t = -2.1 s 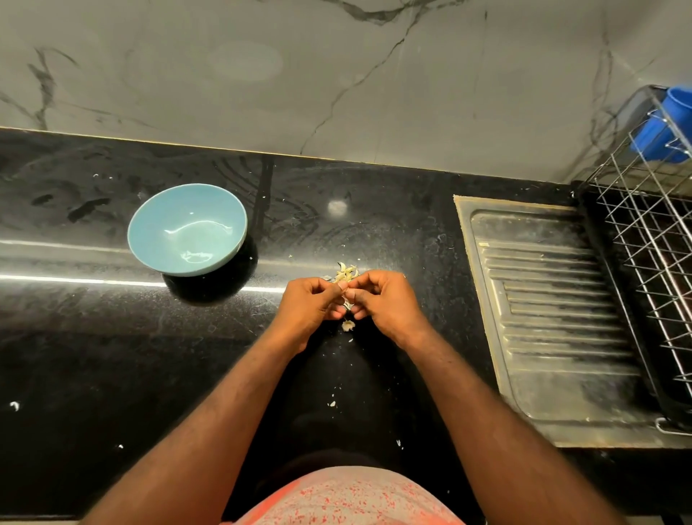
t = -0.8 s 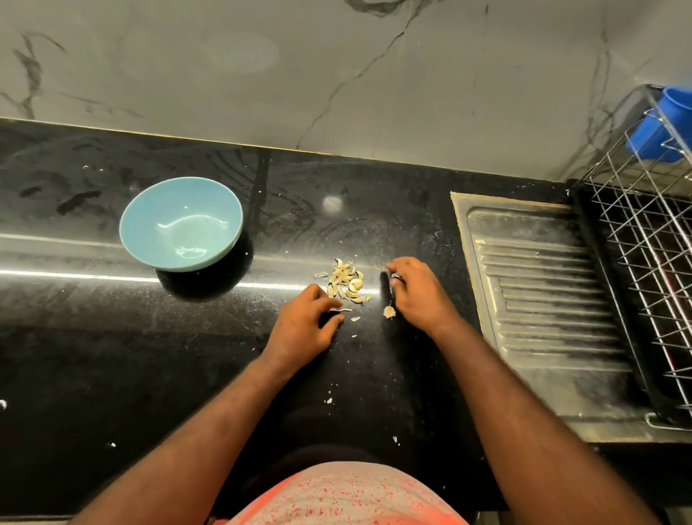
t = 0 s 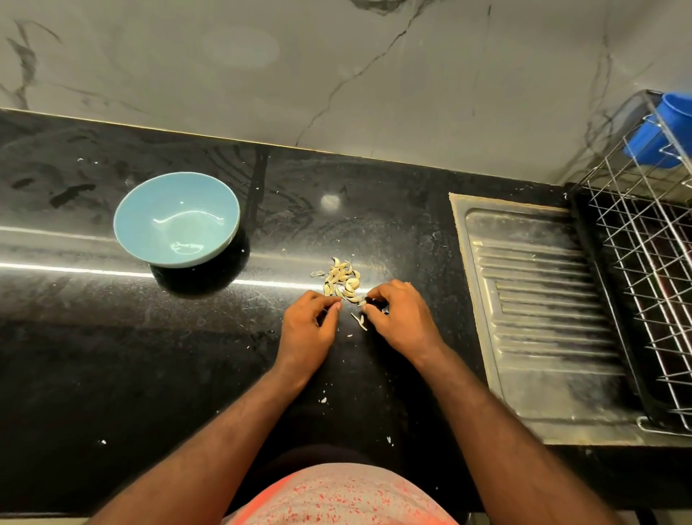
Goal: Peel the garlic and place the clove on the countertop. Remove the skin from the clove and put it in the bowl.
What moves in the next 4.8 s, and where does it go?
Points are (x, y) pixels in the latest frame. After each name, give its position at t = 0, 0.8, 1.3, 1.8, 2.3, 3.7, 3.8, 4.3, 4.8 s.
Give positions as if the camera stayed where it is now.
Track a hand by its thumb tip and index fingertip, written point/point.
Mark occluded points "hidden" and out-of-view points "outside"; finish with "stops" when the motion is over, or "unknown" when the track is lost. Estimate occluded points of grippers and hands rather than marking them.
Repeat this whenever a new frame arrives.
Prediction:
small garlic clove: hidden hidden hidden hidden hidden (353, 288) (353, 284) (363, 266) (372, 259)
thin dry garlic stem: (359, 320) (375, 325) (387, 329) stops
left hand: (337, 305)/(339, 299) (321, 294)/(325, 291) (296, 302)/(305, 298) (345, 310)/(359, 307) (344, 306)/(357, 304) (352, 289)/(357, 288) (349, 282)/(355, 284) (357, 264)/(361, 264) (366, 259)/(370, 253)
right hand: (365, 303)/(367, 300) (369, 306)/(361, 297) (317, 391)/(311, 391) (381, 345)/(381, 342) (381, 354)/(378, 351) (354, 290)/(354, 286) (354, 286)/(353, 282) (365, 267)/(364, 265) (370, 257)/(372, 261)

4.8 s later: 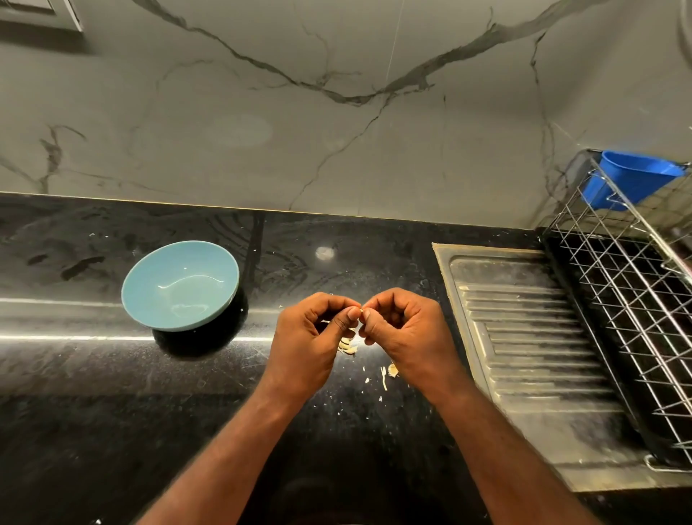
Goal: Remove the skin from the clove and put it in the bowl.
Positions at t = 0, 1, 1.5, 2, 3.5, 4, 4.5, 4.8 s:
small garlic clove: (361, 313) (362, 321) (356, 328) (366, 329) (364, 337) (373, 342) (374, 337) (376, 337)
left hand: (356, 313)/(360, 308) (354, 320)/(364, 321) (352, 326)/(358, 329) (362, 331)/(368, 326) (364, 335)/(362, 346) (365, 343)/(374, 343) (369, 338)/(374, 339) (370, 337)/(374, 341)
right hand: (358, 312)/(361, 314) (362, 320)/(368, 328) (393, 352)/(387, 349) (369, 325)/(364, 321) (372, 337)/(362, 328) (380, 341)/(373, 329) stops

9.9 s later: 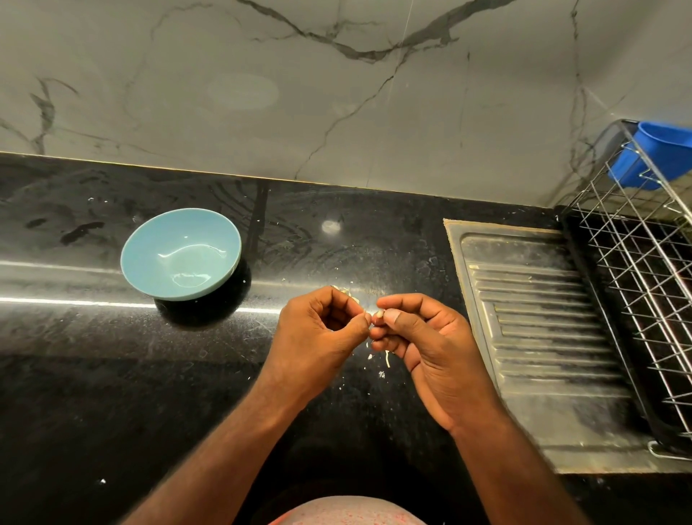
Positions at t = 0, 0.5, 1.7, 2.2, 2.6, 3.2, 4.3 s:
left hand: (373, 318)/(364, 317) (373, 316)/(381, 313) (367, 318)/(367, 323) (372, 321)/(373, 319) (372, 318)/(375, 317) (376, 318)/(374, 324) (349, 310)/(343, 327)
right hand: (387, 316)/(377, 303) (386, 319)/(378, 308) (371, 322)/(362, 306) (379, 319)/(369, 308) (381, 315)/(371, 305) (374, 317)/(366, 306) (373, 317)/(357, 319)

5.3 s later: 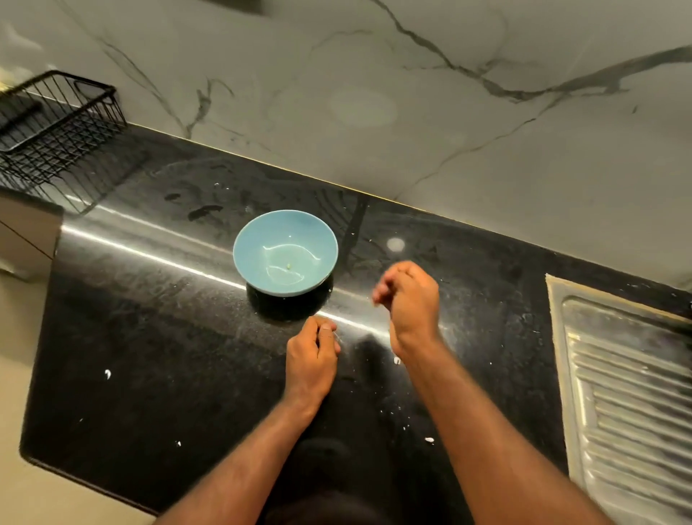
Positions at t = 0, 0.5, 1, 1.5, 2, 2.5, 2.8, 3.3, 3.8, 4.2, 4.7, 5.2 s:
plump garlic clove: hidden (427, 368) (427, 368) (427, 368) (427, 373) (439, 371) (448, 360) (446, 363) (470, 355) (483, 351) (478, 358) (465, 357)
left hand: (324, 325)/(337, 331) (392, 335)/(387, 363) (393, 344)/(396, 334) (392, 344)/(398, 347) (398, 351)/(401, 346) (428, 372)/(434, 363) (440, 362)/(443, 358) (445, 364)/(441, 369) (468, 358)/(466, 368) (470, 361)/(473, 369) (464, 359)/(460, 347) (464, 359)/(468, 360)
right hand: (387, 287)/(380, 280) (463, 371)/(450, 358) (433, 363)/(431, 361) (460, 364)/(458, 374) (428, 374)/(430, 384) (436, 375)/(441, 364) (453, 360)/(453, 352) (451, 363)/(453, 353) (478, 349)/(476, 342) (494, 353)/(480, 347) (476, 366)/(481, 351) (468, 363)/(466, 349)

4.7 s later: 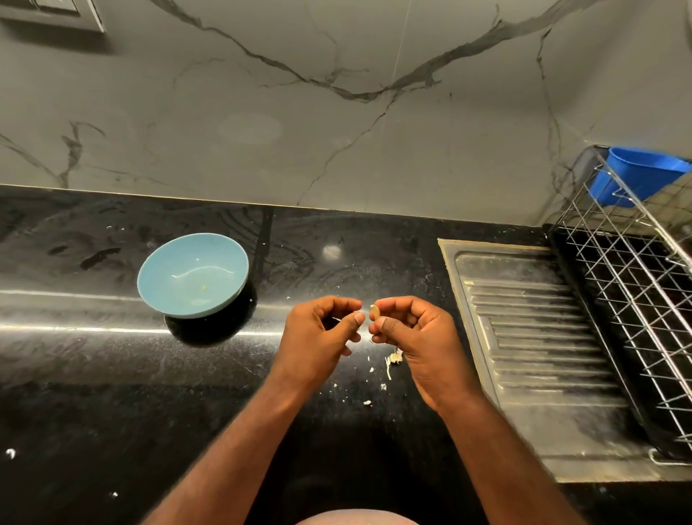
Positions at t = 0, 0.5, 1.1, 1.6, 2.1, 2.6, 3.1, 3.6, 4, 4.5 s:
plump garlic clove: (374, 312) (362, 313) (360, 319) (361, 314) (360, 313) (376, 304) (372, 314) (367, 312) (367, 311) (364, 308)
left hand: (365, 317)/(361, 308) (363, 316)/(367, 316) (361, 322)/(361, 329) (354, 312)/(360, 320) (359, 308)/(362, 320) (355, 310)/(356, 323) (367, 314)/(370, 312) (367, 316)/(370, 314) (366, 316)/(370, 314) (368, 318)/(366, 310)
right hand: (374, 319)/(376, 305) (365, 317)/(362, 307) (365, 324)/(361, 308) (367, 314)/(363, 303) (362, 316)/(360, 310) (378, 308)/(374, 303) (378, 315)/(374, 305) (370, 315)/(369, 312) (371, 315)/(370, 312) (370, 309)/(363, 310)

